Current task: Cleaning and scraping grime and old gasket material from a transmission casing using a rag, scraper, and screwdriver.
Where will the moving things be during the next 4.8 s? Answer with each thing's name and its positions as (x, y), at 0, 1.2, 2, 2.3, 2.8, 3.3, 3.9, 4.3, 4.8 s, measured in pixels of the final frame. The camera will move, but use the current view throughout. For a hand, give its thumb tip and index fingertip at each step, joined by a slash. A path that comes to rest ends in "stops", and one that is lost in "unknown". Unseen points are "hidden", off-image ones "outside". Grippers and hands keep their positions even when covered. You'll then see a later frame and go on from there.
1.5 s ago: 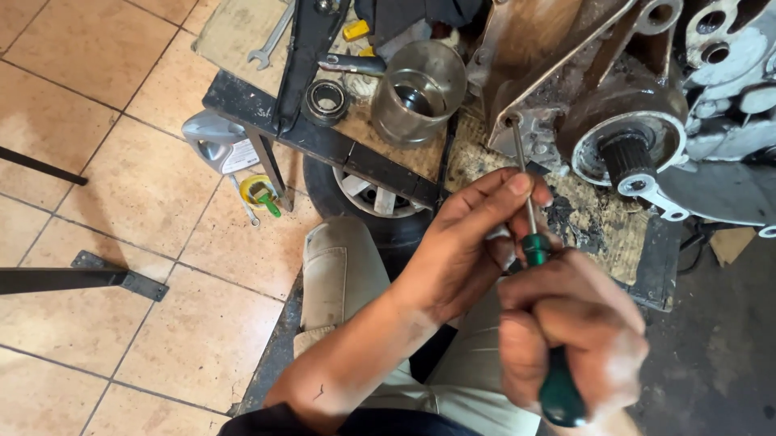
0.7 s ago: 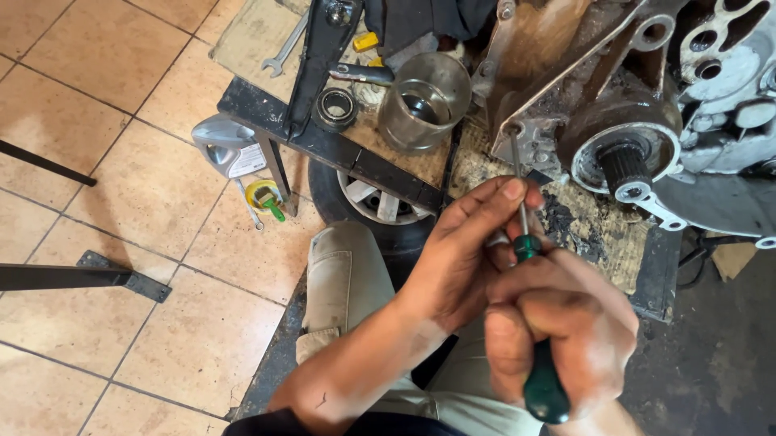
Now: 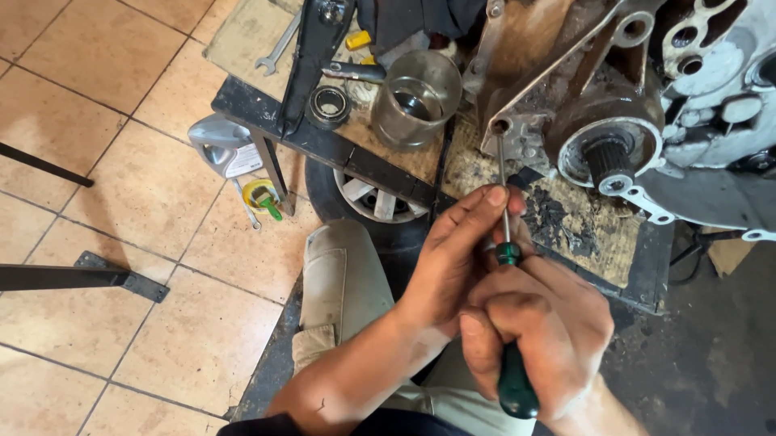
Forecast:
green-handled screwdriver: (508, 257) (517, 256) (537, 254) (533, 251) (617, 362) (606, 365) (657, 255) stops
thin black cleaning brush: (444, 160) (444, 160) (444, 160) (444, 160) (444, 160) (444, 160) (444, 160) (442, 188) (455, 237)
left hand: (501, 195)/(521, 208) (506, 193)/(527, 204) (519, 190)/(538, 202) (516, 191)/(539, 201) (547, 349)/(558, 334) (522, 344)/(525, 327) (465, 229)/(440, 193) (437, 229)/(426, 198) (452, 296)/(430, 267)
right hand: (469, 315)/(492, 320) (492, 314)/(502, 310) (534, 316)/(542, 313) (526, 304)/(533, 322) (585, 398)/(578, 403) (582, 396)/(579, 398) (643, 288)/(646, 271) (677, 316)/(691, 300) (455, 267)/(449, 256)

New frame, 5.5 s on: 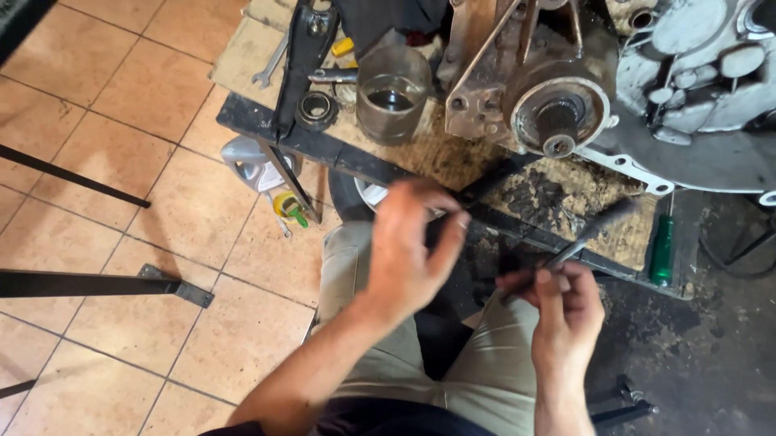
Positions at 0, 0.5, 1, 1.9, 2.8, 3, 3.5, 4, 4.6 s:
thin black cleaning brush: (566, 252) (527, 251) (412, 54) (398, 7) (497, 209) (507, 210) (442, 192) (438, 201) (445, 194)
translucent solvent cup: (393, 93) (393, 93) (393, 93) (393, 93) (398, 93) (405, 110) (404, 164) (405, 166) (415, 155)
dark grey rag: (390, 19) (390, 19) outside outside (362, 25) stops
left hand: (461, 213)/(453, 208) outside outside outside (420, 144)/(352, 45) (415, 152)/(362, 67) (411, 182)/(364, 130) (411, 176)/(362, 130) (417, 180)/(372, 124)
right hand: (547, 271)/(543, 274) (530, 282)/(538, 259) (410, 84)/(423, 25) (409, 40)/outside (500, 249)/(498, 216) (520, 255)/(514, 219) (455, 204)/(444, 188) (446, 215)/(437, 198) (468, 226)/(452, 188)

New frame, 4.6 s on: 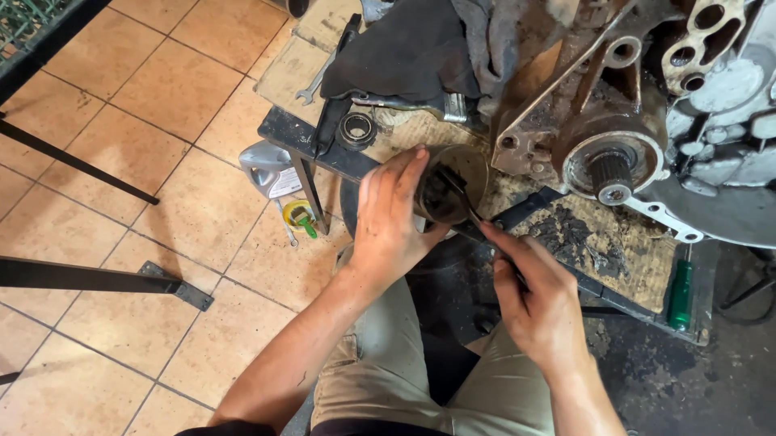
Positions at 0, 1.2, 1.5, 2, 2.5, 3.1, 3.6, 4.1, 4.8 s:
thin black cleaning brush: (483, 228) (552, 209) (552, 214) (533, 209) (545, 213) (526, 217) (541, 209) (550, 212) (558, 216)
translucent solvent cup: (452, 187) (439, 155) stops
left hand: (450, 210)/(420, 155) (452, 188)/(405, 124) (451, 187)/(405, 122) stops
right hand: (503, 261)/(490, 223) (539, 247)/(561, 217) (538, 247)/(557, 220) (527, 246)/(535, 221) (537, 248)/(546, 222) (525, 250)/(527, 229) (533, 248)/(535, 226) (551, 250)/(561, 228) (558, 253)/(558, 232)

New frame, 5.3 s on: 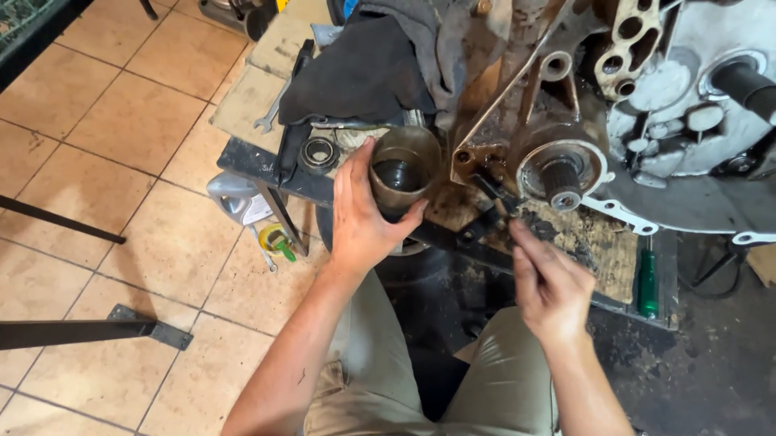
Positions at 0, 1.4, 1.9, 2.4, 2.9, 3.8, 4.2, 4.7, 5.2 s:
thin black cleaning brush: (510, 219) (480, 219) (480, 220) (495, 215) (503, 204) (488, 217) (489, 222) (509, 224) (512, 226)
right hand: (523, 253)/(513, 235) (500, 248)/(484, 229) (495, 249)/(475, 224) (508, 247)/(499, 218) (512, 242)/(505, 215) (502, 254)/(500, 226) (502, 256)/(492, 232) (510, 257)/(501, 234) (523, 258)/(518, 239)

